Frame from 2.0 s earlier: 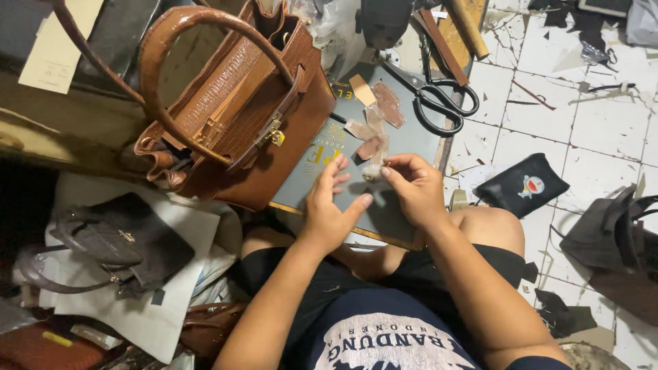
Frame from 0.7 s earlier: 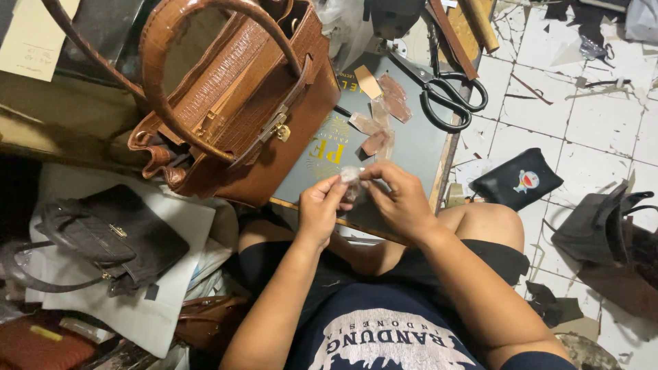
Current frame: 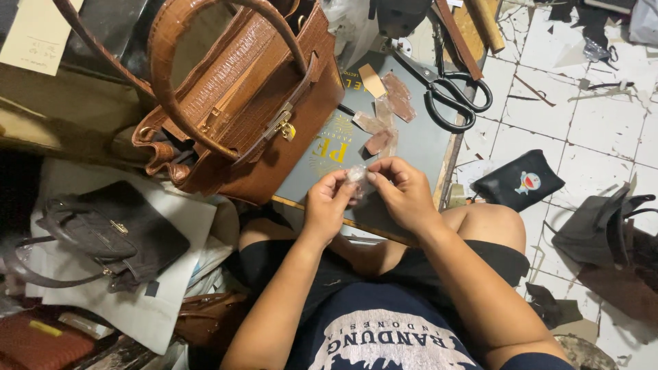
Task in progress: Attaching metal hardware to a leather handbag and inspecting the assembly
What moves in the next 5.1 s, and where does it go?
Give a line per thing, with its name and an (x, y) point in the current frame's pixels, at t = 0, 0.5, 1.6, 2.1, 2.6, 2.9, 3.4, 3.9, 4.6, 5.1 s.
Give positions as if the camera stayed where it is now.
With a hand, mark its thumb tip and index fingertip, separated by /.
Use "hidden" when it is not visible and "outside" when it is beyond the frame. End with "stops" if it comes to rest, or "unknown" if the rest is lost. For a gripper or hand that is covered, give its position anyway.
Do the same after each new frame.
small clear plastic hardware packet: (356, 180) (354, 183) (368, 178) (365, 178) (359, 181) (355, 177) (325, 166) (293, 154) (292, 157) (339, 174)
small gold padlock: (288, 131) (288, 131) (288, 131) (288, 131) (288, 131) (288, 131) (288, 131) (296, 141) (299, 141) (345, 153)
left hand: (355, 184)/(355, 171) (354, 182)/(353, 169) (367, 202)/(360, 167) (365, 192)/(358, 166) (352, 180)/(347, 168) (357, 180)/(353, 168) (317, 181)/(309, 168) (291, 152)/(294, 138) (272, 149)/(291, 131) (326, 168)/(319, 144)
right hand: (368, 176)/(367, 169) (372, 179)/(374, 172) (380, 167)/(380, 152) (381, 171)/(380, 154) (385, 172)/(380, 163) (369, 179)/(366, 172) (306, 159)/(309, 133) (303, 154)/(300, 146) (301, 145)/(293, 149) (344, 165)/(350, 147)

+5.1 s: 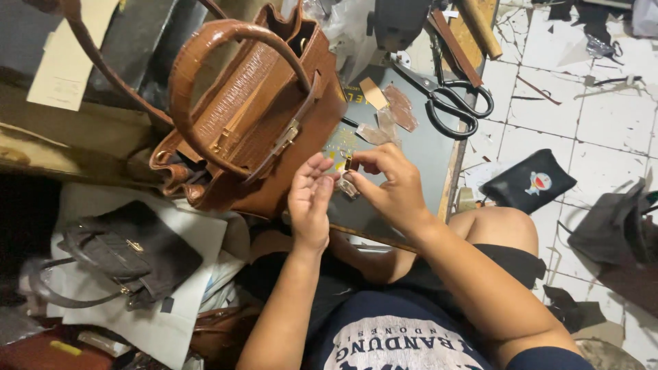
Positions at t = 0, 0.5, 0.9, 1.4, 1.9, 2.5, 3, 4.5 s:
small gold padlock: (347, 162) (370, 183) (371, 183) (367, 188) (364, 192) (373, 176) (379, 172) hidden
left hand: (329, 178)/(322, 155) (361, 181)/(360, 180) (358, 181)/(361, 184) (354, 186)/(353, 188) (352, 188)/(349, 193) (330, 179)/(333, 174) (346, 174)/(343, 164) (353, 195)/(352, 191)
right hand: (347, 173)/(352, 156) (370, 189)/(370, 174) (372, 187)/(375, 173) (367, 193)/(371, 179) (364, 196)/(367, 184) (376, 179)/(378, 165) (384, 180)/(385, 165) (368, 198)/(369, 196)

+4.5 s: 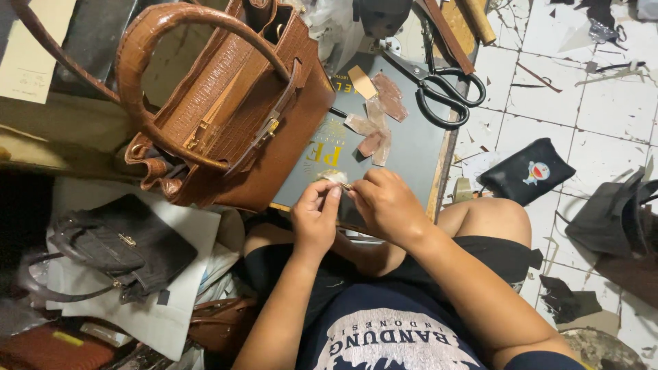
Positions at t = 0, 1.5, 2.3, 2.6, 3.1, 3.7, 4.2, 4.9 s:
small clear plastic hardware packet: (334, 179) (333, 184) (334, 179) (338, 177) (333, 175) (344, 194) (346, 190) (340, 195)
left hand: (340, 190)/(339, 185) (337, 197)/(328, 198) (338, 189)/(332, 177) (340, 186)/(333, 177) (343, 190)/(336, 181) (347, 185)/(344, 175) (342, 188)/(342, 170) (331, 183)/(338, 175)
right hand: (354, 193)/(355, 190) (340, 193)/(340, 184) (342, 188)/(346, 186) (341, 186)/(344, 184) (344, 186)/(332, 178) (349, 186)/(344, 178) (349, 177)/(347, 171) (347, 185)/(343, 180)

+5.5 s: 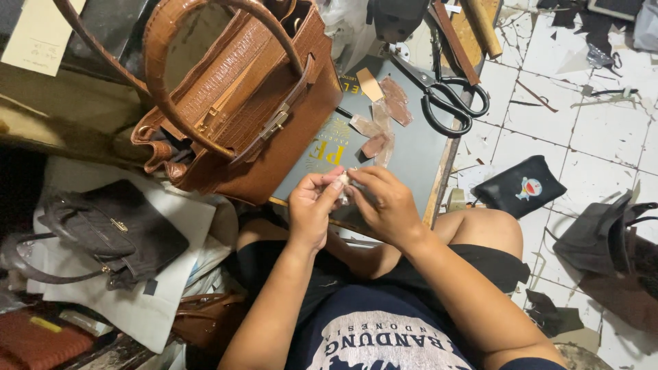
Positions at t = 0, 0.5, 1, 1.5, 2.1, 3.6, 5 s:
small clear plastic hardware packet: (342, 186) (342, 189) (348, 187) (354, 196) (344, 191) (350, 188) (352, 189)
left hand: (338, 183)/(336, 178) (337, 180)/(336, 177) (342, 179)/(341, 176) (344, 184)/(339, 169) (345, 191)/(339, 171) (350, 191)/(343, 173) (355, 189)/(350, 180)
right hand: (350, 187)/(348, 174) (347, 186)/(344, 181) (356, 180)/(355, 182) (359, 186)/(361, 185) (367, 186)/(361, 179) (366, 184)/(364, 177) (359, 191)/(355, 186)

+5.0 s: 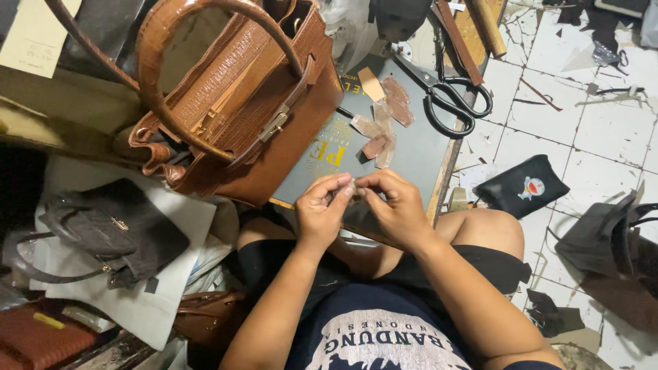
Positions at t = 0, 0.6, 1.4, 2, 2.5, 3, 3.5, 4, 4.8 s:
small clear plastic hardware packet: (352, 188) (354, 195) (348, 179) (349, 169) (345, 173) (344, 165) (351, 159) (321, 23) hidden
left hand: (355, 189)/(350, 179) (349, 193)/(346, 176) (350, 188)/(348, 178) (354, 184)/(349, 172) (351, 180)/(340, 169) (346, 175)/(337, 150) (338, 164)/(335, 142) (346, 182)/(343, 179) (342, 190)/(332, 196)
right hand: (359, 190)/(355, 185) (357, 194)/(353, 188) (359, 190)/(356, 173) (355, 184)/(354, 182) (352, 179)/(359, 173) (355, 170)/(351, 159) (355, 166)/(355, 152) (324, 29)/(331, 22) (365, 103)/(374, 105)

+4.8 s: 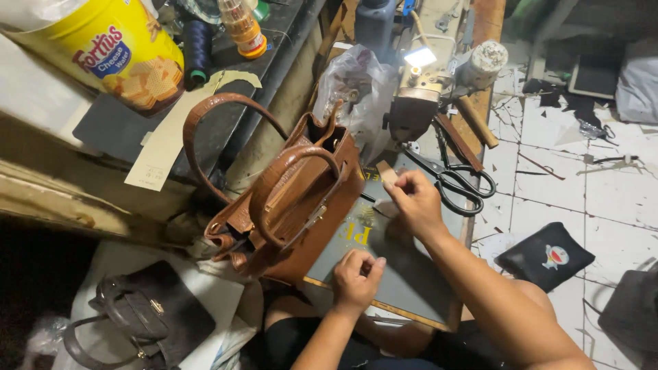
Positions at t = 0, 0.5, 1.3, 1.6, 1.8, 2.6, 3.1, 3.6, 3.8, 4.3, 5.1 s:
brown crocodile-pattern leather handbag: (291, 206) (276, 214) (298, 222) (299, 225) (298, 227) (286, 228) (292, 244) (296, 249) (316, 247) (333, 251) (338, 240)
left hand: (379, 262)/(371, 268) (347, 174)/(324, 157) (311, 221)/(320, 206) (304, 235)/(313, 222) (297, 237)/(307, 224) (281, 254)/(293, 243) (344, 275)/(324, 256) (351, 294)/(355, 296) (363, 313)/(366, 317) (374, 328)/(342, 339) (429, 289)/(434, 282)
right hand: (389, 187)/(396, 189) (413, 255)/(420, 236) (398, 224)/(408, 203) (404, 220)/(408, 200) (400, 225)/(404, 205) (443, 182)/(447, 185) (426, 172)/(427, 175) (384, 254)/(374, 220) (402, 277)/(397, 241) (431, 289)/(437, 253) (433, 282)/(437, 283)

